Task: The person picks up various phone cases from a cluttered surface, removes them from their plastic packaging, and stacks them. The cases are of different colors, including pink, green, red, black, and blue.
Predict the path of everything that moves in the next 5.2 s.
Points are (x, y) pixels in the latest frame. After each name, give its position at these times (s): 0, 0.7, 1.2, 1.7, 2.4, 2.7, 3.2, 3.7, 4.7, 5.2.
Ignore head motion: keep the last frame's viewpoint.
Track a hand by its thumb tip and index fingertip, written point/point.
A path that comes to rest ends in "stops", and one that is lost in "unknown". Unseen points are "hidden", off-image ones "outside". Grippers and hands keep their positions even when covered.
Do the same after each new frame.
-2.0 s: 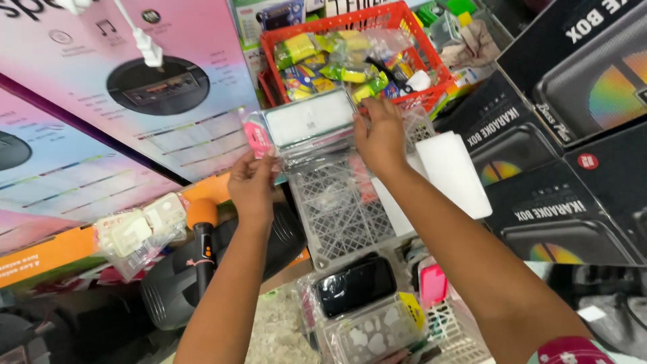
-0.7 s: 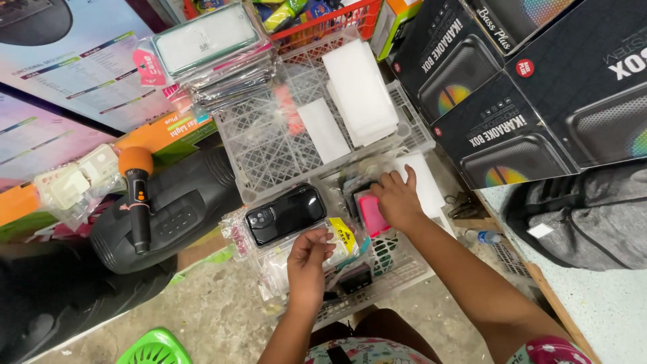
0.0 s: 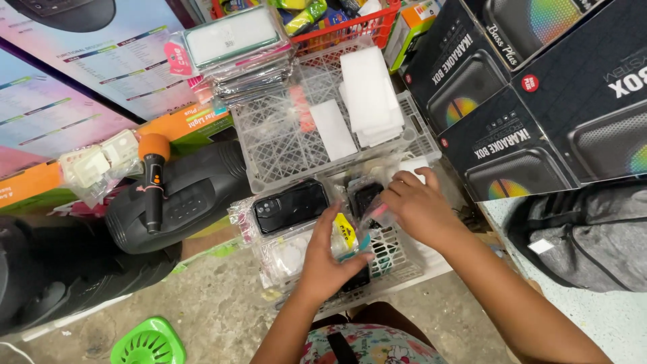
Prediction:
pink phone case: (380, 212) (259, 239) (245, 231) (259, 221) (281, 225) (287, 230) (297, 221) (313, 212) (316, 254) (314, 262)
clear plastic sleeve with pink tab: (377, 210) (252, 231) (237, 225) (249, 215) (274, 220) (279, 225) (283, 218) (229, 211) (186, 219) (213, 201)
thin white foam insert: (333, 129) (333, 129) (308, 131) (276, 164) (280, 222) (286, 228) (297, 219) (314, 210) (315, 252) (313, 260)
left hand: (368, 255)/(338, 204) (243, 241)/(247, 226) (218, 234)/(238, 221) (230, 223)/(250, 207) (255, 230)/(278, 214) (282, 239)/(281, 220) (299, 256)/(288, 226) (254, 240)/(249, 214) (224, 240)/(213, 213) (235, 240)/(237, 209)
right hand: (399, 215)/(387, 203) (299, 168)/(304, 150) (310, 163)/(309, 146) (303, 180)/(302, 168) (303, 239)/(301, 221) (303, 246)/(310, 224) (311, 241)/(313, 212) (335, 222)/(331, 202) (337, 262)/(333, 243) (337, 263)/(330, 245)

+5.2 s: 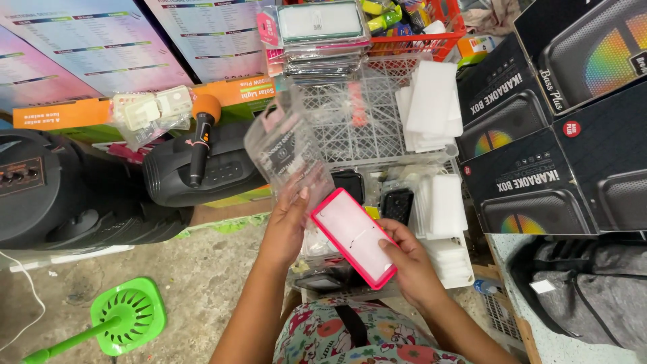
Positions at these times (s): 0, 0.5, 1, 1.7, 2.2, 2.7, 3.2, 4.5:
pink phone case: (355, 238) (359, 232) (342, 245) (351, 231) (353, 217) (337, 205) (342, 192) (328, 219)
clear plastic sleeve with pink tab: (288, 154) (258, 168) (277, 168) (301, 168) (338, 178) (326, 186) (339, 187) (318, 215)
thin white foam insert: (355, 236) (359, 230) (342, 243) (351, 230) (353, 217) (338, 208) (343, 194) (328, 219)
left hand: (306, 191)/(308, 167) (278, 188)/(297, 163) (293, 196)/(303, 166) (326, 198)/(329, 181) (348, 213)/(360, 212) (331, 203)/(341, 198) (354, 229)/(357, 211) (358, 247)/(355, 232)
right hand: (382, 242)/(376, 225) (381, 241)/(378, 223) (365, 251)/(358, 234) (377, 240)/(378, 225) (375, 236)/(381, 213) (364, 250)/(383, 208) (364, 239)/(378, 202) (365, 230)/(372, 206)

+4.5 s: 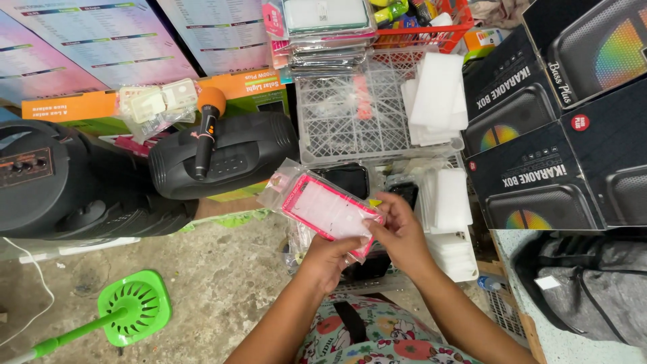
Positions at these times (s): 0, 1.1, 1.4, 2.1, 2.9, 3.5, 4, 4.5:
pink phone case: (332, 212) (300, 178) (278, 157) outside outside outside stops
clear plastic sleeve with pink tab: (321, 208) (290, 174) (266, 156) outside outside outside stops
thin white foam insert: (332, 212) (300, 178) (280, 157) outside outside outside stops
left hand: (361, 240)/(358, 225) (327, 198)/(321, 185) (311, 167)/(310, 161) (257, 16)/(258, 6) (270, 6)/outside (290, 109)/(293, 110) (389, 172)/(385, 163) (398, 178)/(393, 172)
right hand: (368, 223)/(375, 199) (353, 188)/(356, 160) (330, 172)/(326, 167) outside outside (338, 138)/(335, 130) (417, 184)/(427, 162) (406, 186)/(418, 164)

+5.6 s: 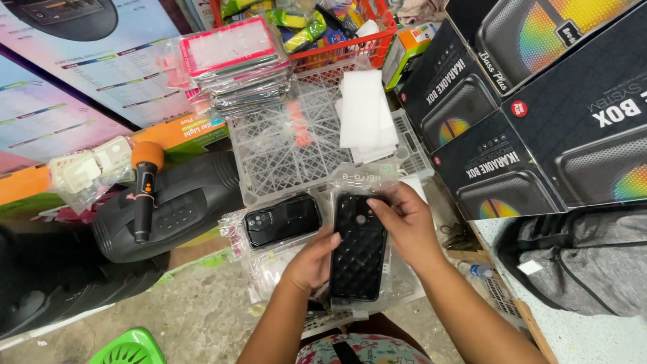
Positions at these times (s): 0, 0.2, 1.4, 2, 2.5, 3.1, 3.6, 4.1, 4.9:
black quilted phone case: (359, 247) (339, 253) (304, 244) (303, 225) (306, 227) (299, 237) (322, 252) (331, 232) (392, 259)
clear plastic sleeve with white lettering: (360, 237) (337, 243) (300, 238) (298, 217) (297, 215) (291, 224) (317, 239) (295, 229) (274, 219)
white foam insert: (362, 108) (362, 108) (359, 107) (313, 169) (300, 223) (293, 237) (318, 256) (327, 234) (390, 263)
left hand: (341, 241)/(357, 217) (324, 242)/(338, 233) (273, 230)/(302, 226) (265, 210)/(298, 201) (270, 218)/(304, 208) (280, 229)/(304, 221) (307, 244)/(319, 237) (297, 244)/(318, 236) (298, 239)/(297, 223)
right hand: (373, 205)/(372, 196) (344, 206)/(350, 183) (339, 147)/(356, 128) (323, 217)/(333, 187) (308, 276)/(306, 236) (316, 286)/(299, 262) (325, 253)/(317, 224) (344, 274)/(345, 254) (424, 281)/(421, 275)

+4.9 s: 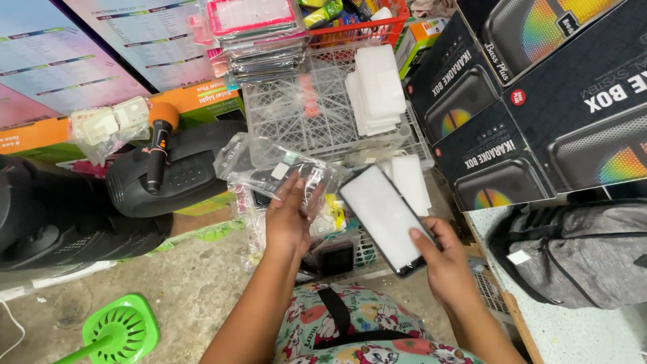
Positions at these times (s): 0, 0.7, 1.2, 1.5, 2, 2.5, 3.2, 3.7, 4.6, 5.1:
black quilted phone case: (387, 220) (377, 237) (385, 230) (371, 240) (375, 244) (362, 241) (348, 214) (341, 202) (344, 211) (341, 214)
clear plastic sleeve with white lettering: (278, 172) (298, 172) (297, 187) (309, 178) (323, 179) (329, 198) (342, 204) (341, 204) (340, 206) (337, 208)
white foam insert: (385, 218) (376, 235) (384, 228) (370, 238) (373, 242) (361, 239) (346, 212) (341, 200) (342, 210) (339, 212)
left hand: (300, 185)/(301, 173) (317, 196)/(328, 177) (322, 199)/(334, 195) (324, 198)/(333, 178) (355, 220)/(346, 188) (341, 207)/(352, 206) (350, 216)/(355, 211) (357, 232)/(361, 217) (351, 231)/(361, 225) (343, 227)/(356, 224)
right hand: (416, 232)/(414, 228) (402, 249)/(394, 242) (406, 249)/(408, 245) (394, 256)/(389, 249) (393, 256)/(392, 253) (390, 256)/(385, 247) (379, 265)/(399, 221) (378, 253)/(392, 214) (356, 250)/(356, 243) (347, 242)/(368, 192)

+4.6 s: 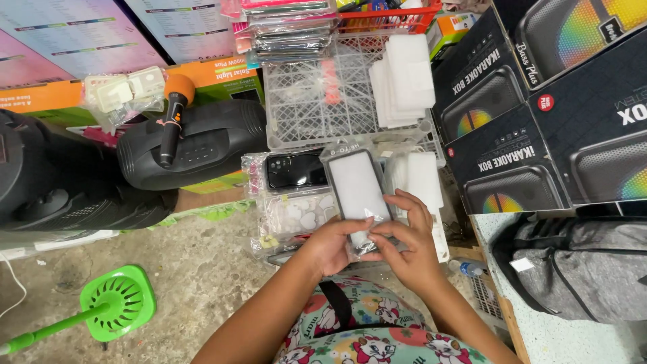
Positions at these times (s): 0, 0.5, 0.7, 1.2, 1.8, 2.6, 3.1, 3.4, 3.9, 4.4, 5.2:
black quilted phone case: (361, 201) (357, 203) (354, 204) (293, 173) (273, 68) outside outside outside stops
clear plastic sleeve with white lettering: (358, 195) (354, 197) (351, 198) (287, 170) (264, 69) outside outside outside stops
white foam insert: (360, 199) (356, 201) (353, 201) (293, 173) (273, 68) outside outside outside stops
left hand: (368, 221)/(376, 216) (361, 217)/(372, 216) (362, 220)/(371, 218) (301, 178)/(315, 175) (208, 82)/(212, 74) outside outside (197, 10)/(187, 0) (301, 186)/(305, 179) (345, 191)/(349, 179) (322, 209)/(327, 198)
right hand: (373, 241)/(374, 235) (363, 232)/(389, 184) (366, 224)/(378, 190) (340, 209)/(330, 206) (324, 82)/(324, 77) outside outside (323, 25)/outside (384, 195)/(383, 187) (365, 168)/(356, 151) (372, 176)/(367, 169)

